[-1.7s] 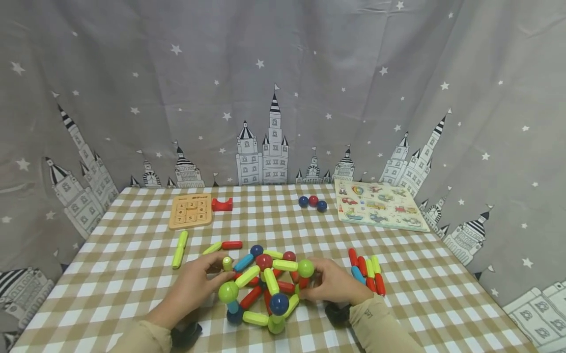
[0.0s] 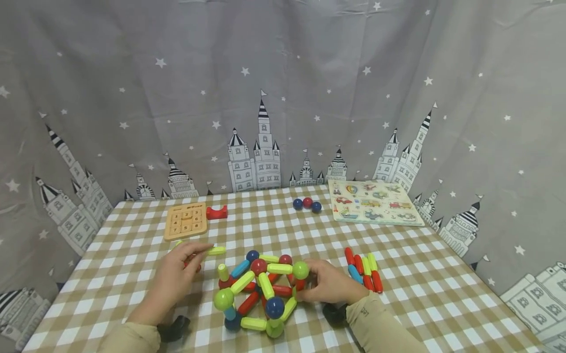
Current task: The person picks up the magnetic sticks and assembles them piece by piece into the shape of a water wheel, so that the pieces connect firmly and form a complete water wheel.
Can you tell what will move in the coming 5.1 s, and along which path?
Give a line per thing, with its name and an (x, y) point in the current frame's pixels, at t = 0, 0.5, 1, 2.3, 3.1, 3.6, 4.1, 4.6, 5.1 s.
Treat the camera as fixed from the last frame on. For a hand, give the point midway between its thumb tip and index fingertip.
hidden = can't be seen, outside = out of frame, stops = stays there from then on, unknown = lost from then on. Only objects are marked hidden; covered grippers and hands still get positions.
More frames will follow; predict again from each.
lime green magnetic stick: (216, 251) (242, 264) (235, 267) stops
dark blue magnetic ball: (317, 207) (317, 207) (317, 207) hidden (216, 262) (214, 265) (211, 271) stops
left hand: (202, 251) (225, 258) (203, 272) (220, 319) (217, 319) (218, 319) (218, 319) (222, 322) (166, 269)
right hand: (283, 288) (282, 288) (283, 288) (292, 223) (200, 261) (210, 261) (299, 268) (283, 278) (282, 275)

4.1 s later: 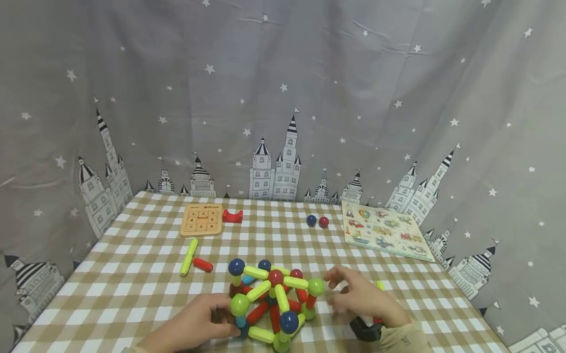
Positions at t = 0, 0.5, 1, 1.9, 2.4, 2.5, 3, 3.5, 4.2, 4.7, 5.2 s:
lime green magnetic stick: (187, 265) (187, 265) (187, 261) (183, 264) (188, 258) (201, 261) (241, 296) (240, 290) stops
lime green magnetic stick: (192, 247) (192, 247) (192, 247) (194, 254) (197, 255) (197, 255) (201, 256) (201, 256) (192, 259) (192, 246) (280, 308)
left hand: (230, 322) (234, 326) (182, 265) (173, 263) (182, 255) (194, 255) (230, 294) (225, 279) (189, 262) (183, 249) (266, 310)
right hand: (313, 282) (294, 289) stops

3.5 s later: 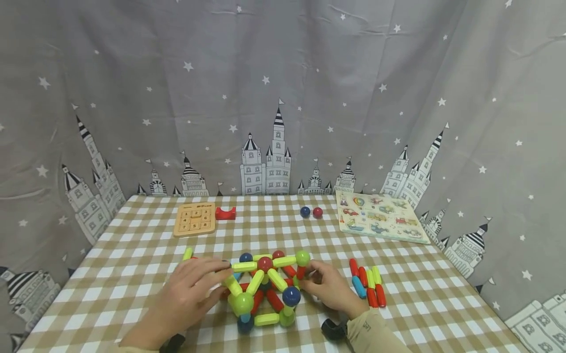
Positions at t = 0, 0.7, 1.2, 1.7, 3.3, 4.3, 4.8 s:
red magnetic stick: (199, 263) (199, 263) (199, 263) (199, 263) (201, 296) (226, 336) (270, 300)
lime green magnetic stick: (188, 253) (186, 259) (183, 245) (269, 300) stops
left hand: (215, 275) (183, 261) (174, 248) (254, 303) (196, 300) (219, 281) (217, 281)
right hand: (288, 278) (288, 278) (289, 279) (290, 279) (290, 278) (261, 330) outside

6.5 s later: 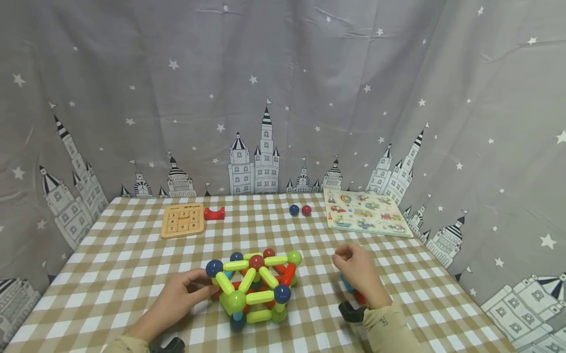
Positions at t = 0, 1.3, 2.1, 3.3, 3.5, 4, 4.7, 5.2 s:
magnetic stick and ball wheel: (255, 287) (253, 287) (252, 283) (251, 276) (251, 277) (251, 278) (252, 282) (252, 283)
left hand: (210, 281) (213, 286) (208, 282) (207, 260) (208, 260) (207, 261) (208, 266) (209, 269)
right hand: (320, 256) (267, 274) (266, 273) (269, 253) (268, 253) (268, 251) (268, 256) (267, 260)

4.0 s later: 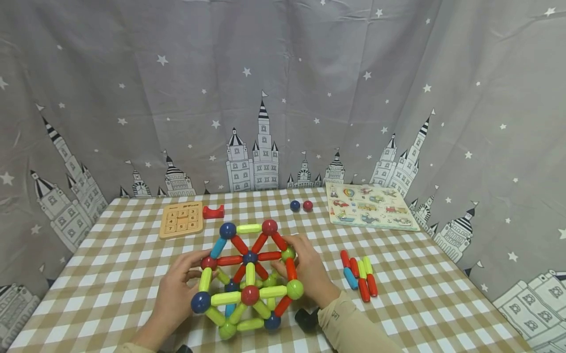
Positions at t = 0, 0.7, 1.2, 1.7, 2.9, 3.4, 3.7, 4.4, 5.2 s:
dark blue magnetic ball: (201, 302) (201, 302) (201, 302) (201, 302) (201, 302) (201, 302) (196, 288) (174, 291) (171, 281)
left hand: (203, 262) (204, 267) (205, 270) (213, 278) (219, 273) (193, 265) (196, 281) (199, 287) (199, 288)
right hand: (265, 251) (266, 256) (265, 260) (265, 258) (261, 268) (262, 268) (264, 267) (303, 209) (296, 203)

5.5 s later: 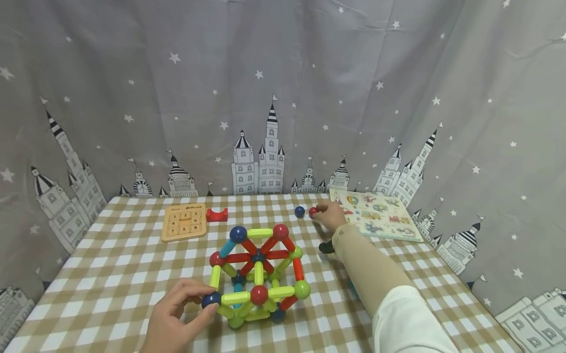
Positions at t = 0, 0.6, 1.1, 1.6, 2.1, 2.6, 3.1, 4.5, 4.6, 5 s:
light blue magnetic stick: (356, 288) (356, 288) (354, 285) (346, 286) (299, 281) (270, 283) (272, 279) stops
right hand: (304, 209) (338, 249) (344, 290) (338, 290) (297, 278) (264, 280) (301, 258) (368, 294) stops

